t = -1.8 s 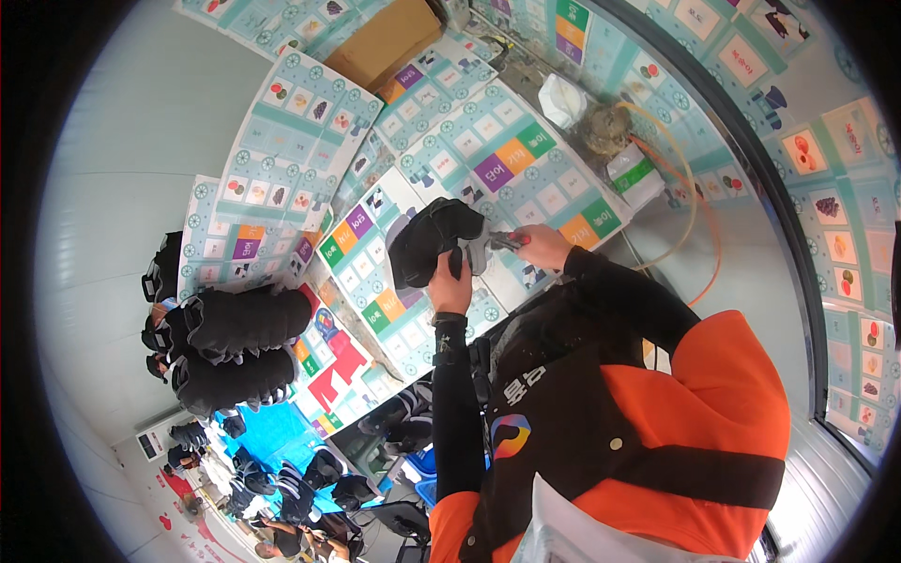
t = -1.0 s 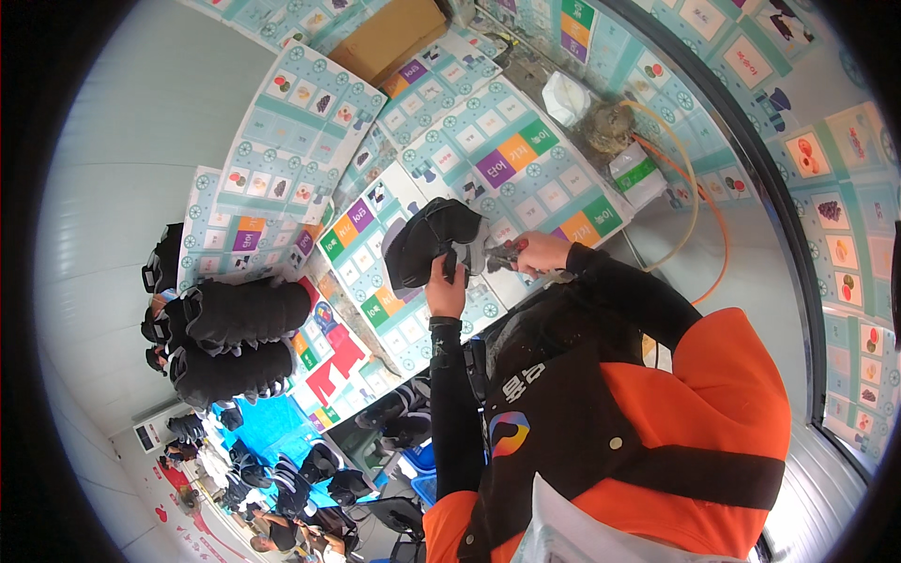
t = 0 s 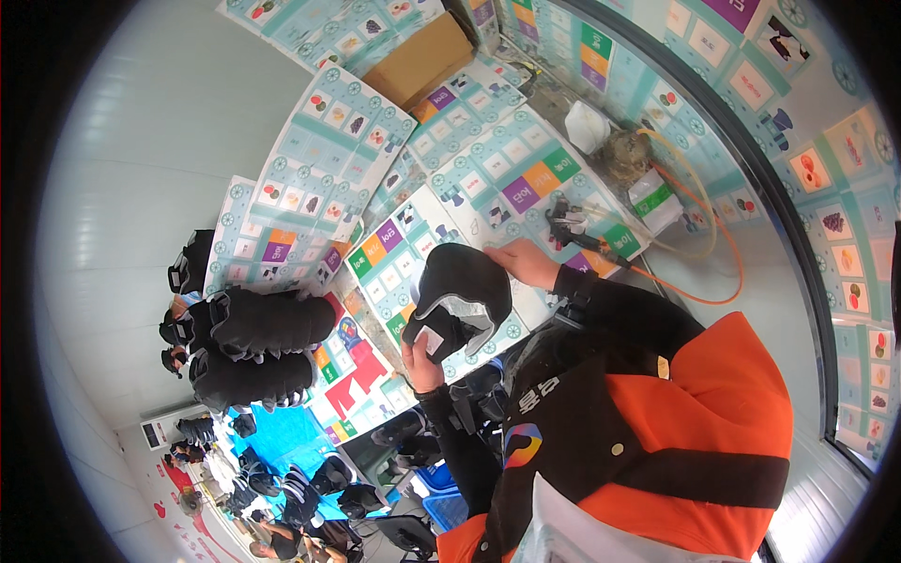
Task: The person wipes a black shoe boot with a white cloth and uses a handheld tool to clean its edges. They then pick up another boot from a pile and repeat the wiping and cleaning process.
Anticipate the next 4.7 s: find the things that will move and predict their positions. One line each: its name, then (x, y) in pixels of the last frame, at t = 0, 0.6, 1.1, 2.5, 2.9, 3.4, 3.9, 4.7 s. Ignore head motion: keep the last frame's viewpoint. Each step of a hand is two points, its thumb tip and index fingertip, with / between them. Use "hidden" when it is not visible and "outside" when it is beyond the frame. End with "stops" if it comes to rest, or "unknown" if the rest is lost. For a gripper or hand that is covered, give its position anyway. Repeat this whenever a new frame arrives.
black boot liner with grey trim: (462, 296) (444, 280) (440, 283) (434, 260) (436, 261) (438, 270) (442, 265) (437, 284)
handheld spray gun with hoses: (569, 228) (569, 228) (564, 220) (545, 224) (542, 244) (541, 238) (536, 243) (521, 247)
left hand: (419, 335)/(414, 321) (403, 328)/(407, 317) (398, 306)/(405, 304) (402, 284)/(407, 282) (398, 284)/(403, 280) (396, 289)/(400, 280) (412, 276)/(413, 265) (401, 303)/(402, 295)
right hand: (487, 248)/(500, 262) (494, 287)/(472, 259) (573, 229)/(573, 218) (551, 246)/(542, 234) (552, 254)/(536, 240) (555, 249)/(543, 239) (548, 255)/(536, 247) (540, 254)/(535, 245)

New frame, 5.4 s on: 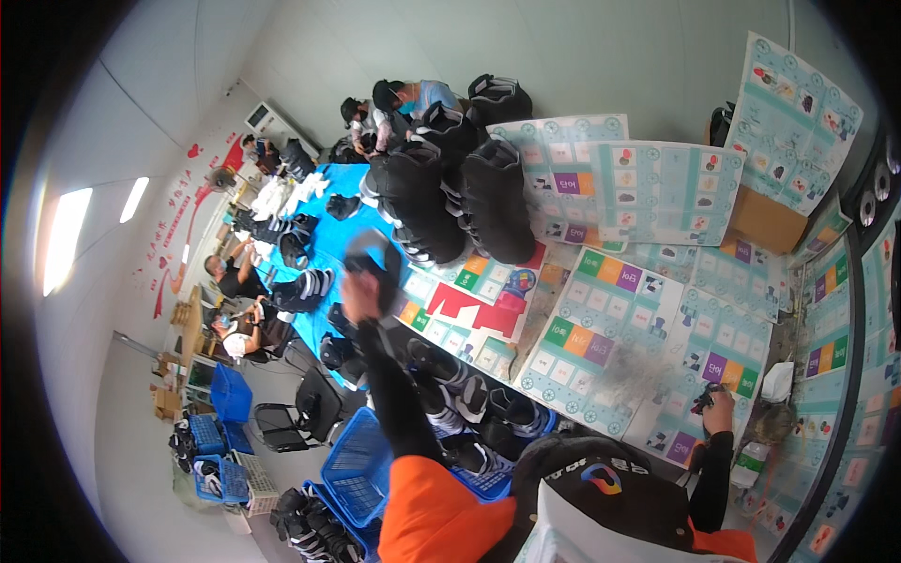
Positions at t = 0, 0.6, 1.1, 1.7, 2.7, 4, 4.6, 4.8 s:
black boot liner with grey trim: (370, 272) (329, 222) stops
handheld spray gun with hoses: (707, 400) hidden hidden hidden hidden (719, 414) stops
stack of black boot liners: (420, 211) (420, 211) (438, 203) (421, 201) (462, 248) (473, 231) (460, 253) (460, 253)
black boot liner with grey trim: (405, 172) (405, 172) (410, 175) (384, 178) (357, 210) (409, 189) (581, 273) (631, 326)
left hand: (351, 276)/(359, 275) (459, 274)/(472, 281) (459, 258)/(468, 255) (457, 270)/(463, 266) (492, 329)/(490, 326) (462, 261)/(456, 260) (460, 311)/(445, 300) (495, 328)/(476, 302)
right hand: (708, 408)/(715, 394) (567, 237)/(562, 220) (473, 210)/(465, 200) (424, 182)/(423, 158) (432, 235)/(440, 224) (497, 206)/(503, 204) (664, 285)/(672, 289) (698, 320)/(704, 326)

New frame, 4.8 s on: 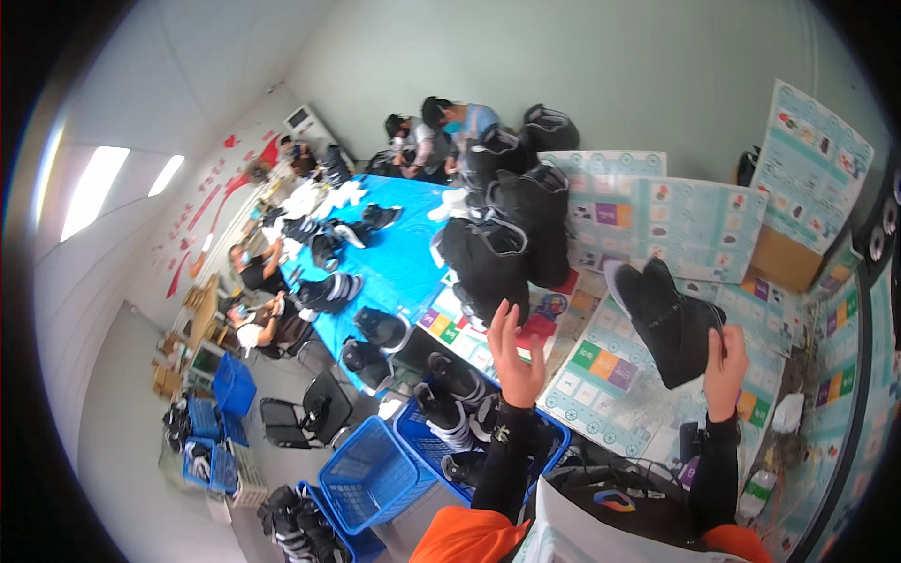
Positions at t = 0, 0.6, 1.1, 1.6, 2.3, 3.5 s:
black boot liner with grey trim: (670, 322) (670, 378) (612, 385) (612, 403) (627, 400) (654, 396)
left hand: (531, 337)/(516, 309) (655, 412)/(696, 388) (587, 368)/(578, 341) (580, 373)/(581, 366) (601, 355)/(611, 358) (629, 366)/(628, 364)
right hand: (716, 332)/(720, 337) (708, 347)/(716, 356) (655, 367)/(660, 341) (650, 376)/(649, 369) (649, 393)/(654, 358) (679, 439)/(685, 434)

